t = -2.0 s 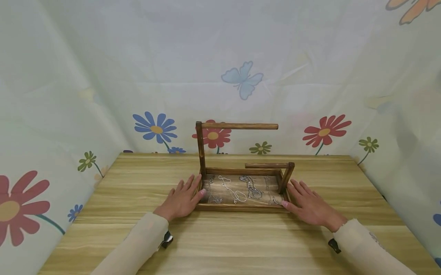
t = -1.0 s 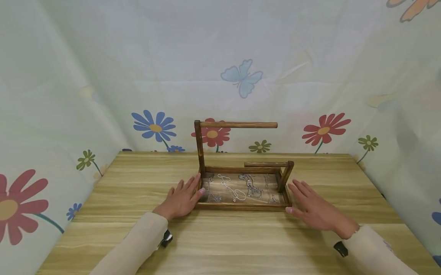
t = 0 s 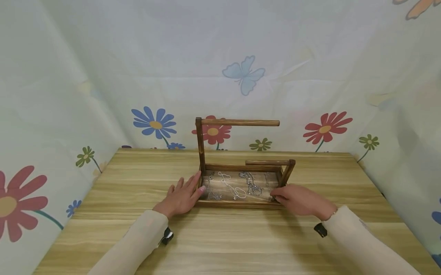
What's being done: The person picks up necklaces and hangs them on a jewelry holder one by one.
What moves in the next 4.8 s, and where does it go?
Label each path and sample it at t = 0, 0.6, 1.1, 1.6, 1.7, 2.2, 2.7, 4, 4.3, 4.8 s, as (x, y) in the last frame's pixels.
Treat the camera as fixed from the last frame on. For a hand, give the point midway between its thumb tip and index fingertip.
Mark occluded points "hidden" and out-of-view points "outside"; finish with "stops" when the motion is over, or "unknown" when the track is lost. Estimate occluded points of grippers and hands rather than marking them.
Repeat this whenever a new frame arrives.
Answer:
right hand: (267, 198) (264, 192) (264, 191) (266, 187) (268, 188) (267, 192) (261, 187) (264, 183) (264, 185) (262, 189)

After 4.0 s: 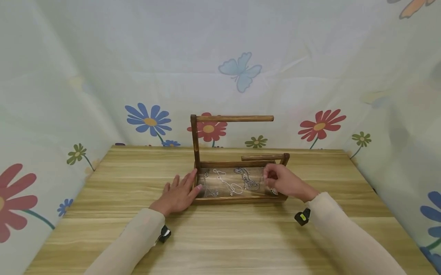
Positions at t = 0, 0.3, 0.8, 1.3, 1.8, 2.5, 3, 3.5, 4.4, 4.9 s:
thin silver necklace: (269, 186) (268, 186) (266, 186) (267, 185) (269, 187) (268, 187) (272, 186) (272, 187) (270, 181) (265, 171)
right hand: (259, 180) (259, 182) (258, 185) (259, 179) (258, 182) (267, 189) (269, 184) (264, 182) (258, 163) (258, 148)

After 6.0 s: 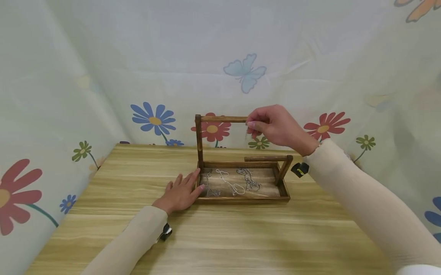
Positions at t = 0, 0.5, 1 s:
thin silver necklace: (248, 151) (237, 141) (236, 132)
right hand: (243, 127) (230, 114) (230, 103)

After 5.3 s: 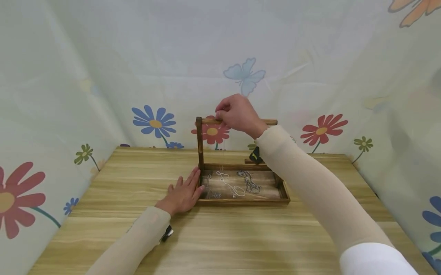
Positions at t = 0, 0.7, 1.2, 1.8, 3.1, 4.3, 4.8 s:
thick silver chain necklace: (249, 183) (249, 183) (249, 183) (249, 183) (251, 184) (240, 159) (238, 141)
right hand: (212, 116) (205, 117) (210, 127) (243, 181) (247, 180) (236, 125) (235, 107)

